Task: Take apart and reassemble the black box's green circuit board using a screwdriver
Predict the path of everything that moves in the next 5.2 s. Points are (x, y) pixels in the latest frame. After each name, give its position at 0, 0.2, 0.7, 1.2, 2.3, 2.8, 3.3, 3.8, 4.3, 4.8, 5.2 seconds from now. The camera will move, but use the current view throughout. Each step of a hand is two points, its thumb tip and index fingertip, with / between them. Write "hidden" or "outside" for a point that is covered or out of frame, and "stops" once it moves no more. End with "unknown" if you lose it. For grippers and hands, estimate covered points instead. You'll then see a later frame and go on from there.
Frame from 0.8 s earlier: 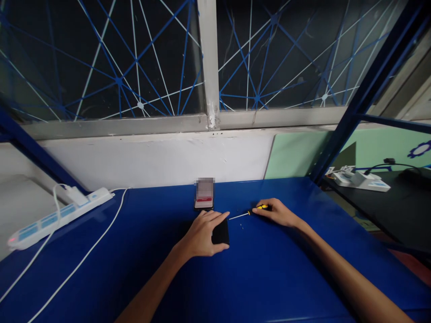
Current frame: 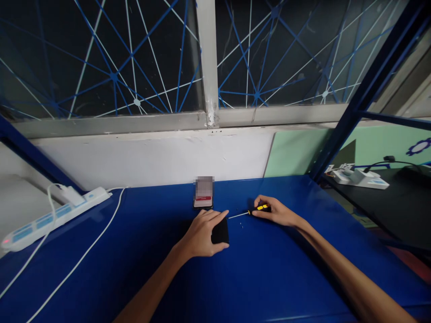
black and yellow screwdriver: (251, 213) (250, 213) (251, 215) (251, 215) (260, 204) (257, 207) (248, 218) stops
left hand: (227, 247)/(231, 212) (227, 246)/(230, 211) (227, 246)/(231, 212) (227, 246)/(231, 212) (228, 244)/(231, 210) (227, 226)/(227, 211) (226, 224)/(228, 224) stops
right hand: (254, 212)/(256, 210) (254, 214)/(257, 211) (253, 220)/(256, 213) (251, 218)/(255, 218) (259, 203)/(267, 211) (257, 205)/(264, 215) (248, 218)/(254, 226) (249, 216)/(254, 224) stops

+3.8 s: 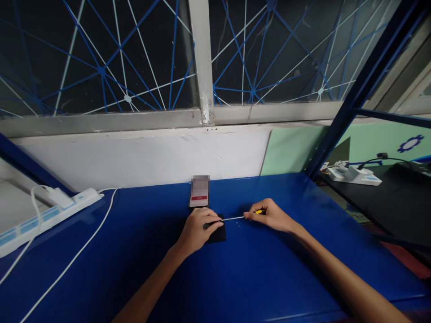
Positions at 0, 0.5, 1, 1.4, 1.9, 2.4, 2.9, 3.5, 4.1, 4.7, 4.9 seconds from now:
black rectangular box: (209, 230) (209, 229) (210, 229) (210, 229) (210, 229) (211, 230) (210, 228) (206, 219) (208, 224) (210, 230) (211, 231)
black and yellow screwdriver: (246, 216) (246, 216) (245, 216) (246, 217) (245, 217) (248, 214) (252, 212) (251, 215) (251, 219) (251, 224) (251, 224)
left hand: (223, 221)/(223, 222) (223, 221)/(225, 222) (222, 222)/(224, 223) (222, 223)/(225, 222) (224, 224)/(225, 223) (226, 245)/(227, 211) (225, 238)/(226, 207) (221, 227)/(218, 200) (224, 232)/(223, 204) (226, 239)/(229, 212) (225, 239)/(228, 213)
right hand: (245, 215)/(250, 223) (245, 216)/(251, 223) (246, 216)/(250, 222) (246, 218)/(249, 221) (245, 220)/(248, 222) (249, 214)/(253, 218) (252, 214)/(256, 218) (251, 217)/(254, 220) (253, 227)/(254, 223) (253, 229)/(257, 231) (254, 234)/(256, 225)

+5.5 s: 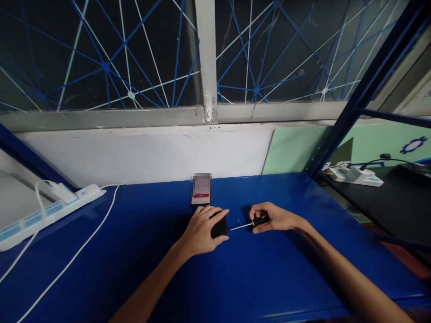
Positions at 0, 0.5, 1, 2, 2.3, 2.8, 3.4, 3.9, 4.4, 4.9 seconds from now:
right hand: (254, 233)/(254, 224) (252, 223)/(257, 232) (252, 226)/(258, 232) (251, 223)/(258, 232) (254, 235)/(255, 226) (253, 235)/(254, 224) (252, 232)/(253, 227) (251, 225)/(258, 231) (253, 231)/(256, 227) (254, 235)/(254, 225)

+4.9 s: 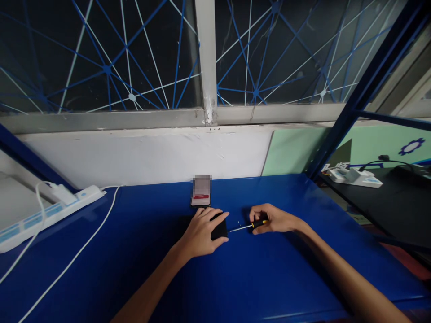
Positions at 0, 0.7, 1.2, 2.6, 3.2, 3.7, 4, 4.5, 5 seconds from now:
black and yellow screwdriver: (252, 225) (252, 224) (248, 224) (248, 225) (247, 223) (247, 222) (247, 222) (248, 222) (258, 212)
left hand: (226, 238)/(231, 215) (225, 236)/(231, 216) (221, 233)/(228, 212) (219, 234)/(227, 211) (221, 233)/(227, 210) (221, 231)/(226, 210) (221, 231)/(226, 209) (223, 231)/(228, 209) (218, 233)/(228, 209)
right hand: (254, 236)/(254, 226) (253, 232)/(255, 226) (248, 231)/(253, 224) (253, 230)/(253, 222) (249, 229)/(252, 222) (248, 231)/(250, 224) (248, 228)/(253, 228) (247, 227)/(252, 229) (258, 213)/(261, 218)

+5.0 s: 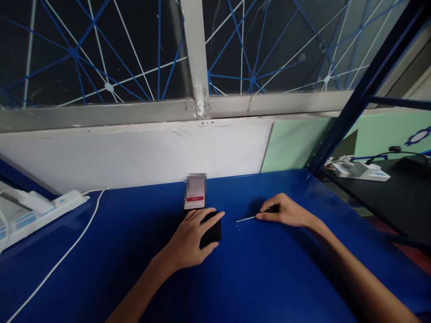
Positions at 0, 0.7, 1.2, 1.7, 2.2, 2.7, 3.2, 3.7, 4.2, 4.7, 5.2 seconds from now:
black rectangular box: (203, 233) (199, 235) (189, 252) (189, 253) (185, 248) (196, 229) (202, 228) stops
black and yellow screwdriver: (259, 215) (257, 218) (258, 217) (257, 215) (257, 215) (254, 215) (249, 215) stops
left hand: (214, 241)/(224, 213) (211, 239)/(214, 211) (184, 229)/(211, 219) (175, 250)/(213, 230) (163, 260)/(187, 221) (201, 240)/(195, 215) (226, 221)/(228, 212) (224, 219)/(227, 219) (223, 217)/(224, 219) (223, 217)/(224, 219) (227, 229)/(225, 209)
right hand: (258, 217)/(262, 221) (256, 219)/(261, 223) (257, 218)/(261, 222) (257, 215)/(262, 222) (257, 215)/(261, 221) (254, 215)/(259, 222) (248, 216)/(251, 222) stops

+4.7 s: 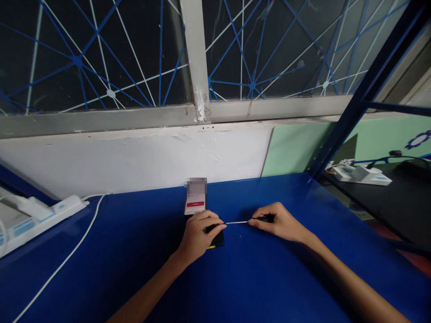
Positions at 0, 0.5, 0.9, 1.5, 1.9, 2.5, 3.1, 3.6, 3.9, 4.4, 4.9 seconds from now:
left hand: (225, 224)/(225, 225) (228, 236)/(226, 215) (227, 250)/(227, 212) (227, 253)/(228, 211) (227, 255)/(230, 214) (227, 259)/(230, 216) (229, 260)/(230, 219) (229, 254)/(228, 212) (228, 253)/(226, 208) stops
right hand: (251, 222)/(253, 228) (251, 221)/(254, 227) (251, 221)/(253, 226) (249, 221)/(252, 226) (251, 231)/(251, 222) (250, 227)/(253, 225) (251, 228)/(253, 222) (248, 222)/(252, 225) (251, 224)/(254, 221) (251, 225)/(255, 221) (251, 227)/(253, 218)

